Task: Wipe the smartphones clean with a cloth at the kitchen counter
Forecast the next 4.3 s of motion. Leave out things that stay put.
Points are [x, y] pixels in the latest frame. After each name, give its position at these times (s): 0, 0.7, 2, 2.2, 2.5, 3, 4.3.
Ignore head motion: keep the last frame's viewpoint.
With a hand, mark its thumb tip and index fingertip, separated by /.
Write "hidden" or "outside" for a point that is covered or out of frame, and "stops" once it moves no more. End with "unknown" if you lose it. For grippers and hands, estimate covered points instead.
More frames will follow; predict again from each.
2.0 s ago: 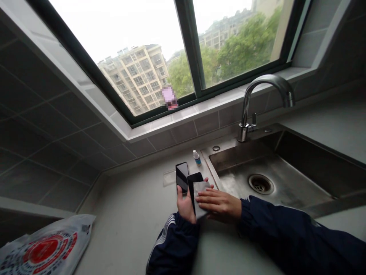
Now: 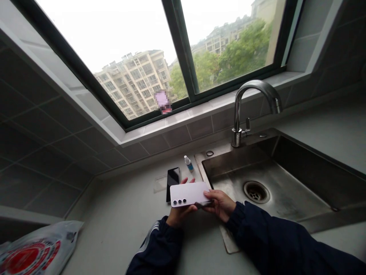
lilac smartphone: [190, 194] [184, 196] [195, 214] [190, 202] [195, 219] hidden [196, 214]
white wiping cloth: [206, 204] [207, 185] [192, 193] [186, 212] [192, 196] [188, 206] [193, 196]
left hand: [195, 206]/[186, 180] [171, 191]/[186, 185] [183, 197]/[202, 197] [179, 193]/[197, 194] [187, 200]/[208, 212] unknown
right hand: [203, 193]/[198, 192] [208, 183]/[204, 183] [199, 222]/[190, 195] [199, 248]/[184, 215] [199, 217]/[190, 193] [198, 237]/[185, 208] [198, 220]/[190, 195]

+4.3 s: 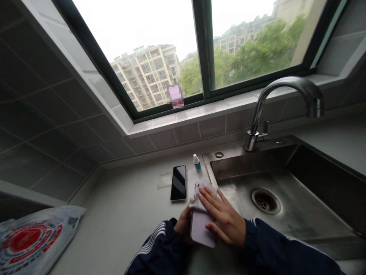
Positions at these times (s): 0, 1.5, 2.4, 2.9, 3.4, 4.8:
lilac smartphone: [204, 218] [199, 204] [201, 221] stops
white wiping cloth: [202, 199] [199, 214] [201, 208] [201, 208] [201, 207] hidden
left hand: [192, 199]/[209, 199] [186, 192]/[209, 196] [187, 198]/[213, 201] [186, 199]/[215, 200] [187, 198]/[213, 198] [191, 199]/[212, 199]
right hand: [206, 225]/[200, 196] [208, 246]/[194, 215] [213, 221]/[200, 204] stops

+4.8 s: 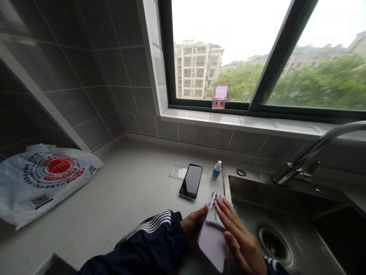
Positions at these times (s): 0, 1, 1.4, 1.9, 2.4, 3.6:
lilac smartphone: [213, 232] [213, 232] [213, 232] [215, 228] [217, 225] [215, 229]
white wiping cloth: hidden [215, 215] [215, 215] [209, 232] [210, 230] [213, 220]

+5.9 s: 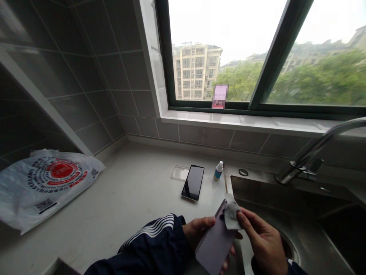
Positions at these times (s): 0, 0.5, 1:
right hand: [238, 217]/[234, 210] [239, 218]/[231, 211] [239, 218]/[233, 219]

